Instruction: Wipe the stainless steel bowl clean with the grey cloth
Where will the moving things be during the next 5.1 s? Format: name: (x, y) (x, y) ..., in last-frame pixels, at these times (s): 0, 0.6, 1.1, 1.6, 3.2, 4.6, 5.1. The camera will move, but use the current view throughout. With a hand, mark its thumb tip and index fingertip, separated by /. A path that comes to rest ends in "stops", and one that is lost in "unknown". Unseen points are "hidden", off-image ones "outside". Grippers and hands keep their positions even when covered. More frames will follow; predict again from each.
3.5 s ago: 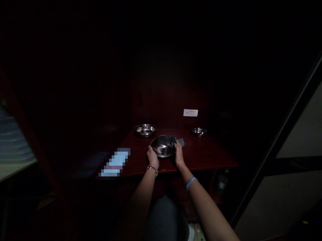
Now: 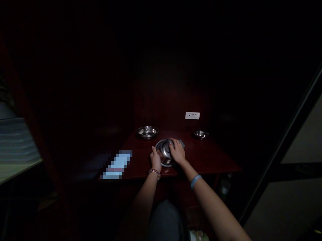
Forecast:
stainless steel bowl: (166, 153) (165, 153) (164, 151) (162, 152) (161, 150) (181, 143) (176, 143)
grey cloth: (176, 145) (175, 152) (170, 149) (173, 145) (165, 151) (187, 152) (176, 152)
left hand: (153, 146)/(161, 149) (153, 146)/(161, 149) (153, 146)/(159, 153) (152, 147)/(160, 148) (148, 150)/(158, 147) (165, 146)/(171, 153) (168, 147)/(164, 145)
right hand: (171, 143)/(169, 140) (173, 154)/(176, 146) (161, 161)/(161, 149) (165, 149)/(164, 141) (163, 163)/(158, 156) (185, 153)/(190, 144) (179, 149)/(178, 147)

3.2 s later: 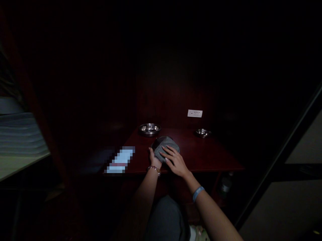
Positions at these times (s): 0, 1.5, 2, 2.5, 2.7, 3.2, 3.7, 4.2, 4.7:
stainless steel bowl: (163, 147) (183, 141) (178, 140) (174, 140) (175, 141) (170, 139) (171, 141) (176, 140) (174, 139)
grey cloth: (168, 148) (189, 150) (178, 149) (179, 150) (181, 148) (176, 146) stops
left hand: (150, 147)/(160, 144) (167, 143)/(173, 150) (170, 144)/(166, 142) (173, 146)/(173, 145) (177, 148)/(174, 144) (169, 147)/(168, 145) (166, 144)/(165, 142) (172, 145)/(172, 142) (168, 145)/(170, 144)
right hand: (165, 160)/(160, 153) (186, 150)/(192, 142) (181, 147)/(180, 145) (179, 146)/(183, 145) (178, 146)/(182, 145) (173, 147)/(176, 142) (176, 146)/(178, 144) stops

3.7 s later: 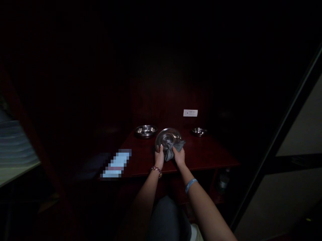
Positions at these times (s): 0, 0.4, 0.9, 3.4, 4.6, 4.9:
stainless steel bowl: (168, 142) (172, 140) stops
left hand: (163, 145)/(162, 143) (169, 145)/(169, 143) (165, 146)/(166, 145) (168, 147)/(168, 143) stops

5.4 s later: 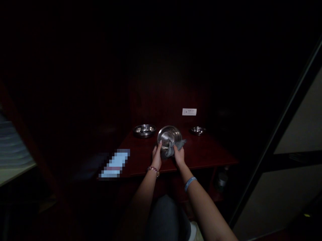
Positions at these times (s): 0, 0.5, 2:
left hand: (161, 143)/(162, 140) (171, 147)/(164, 140) (171, 147)/(169, 142)

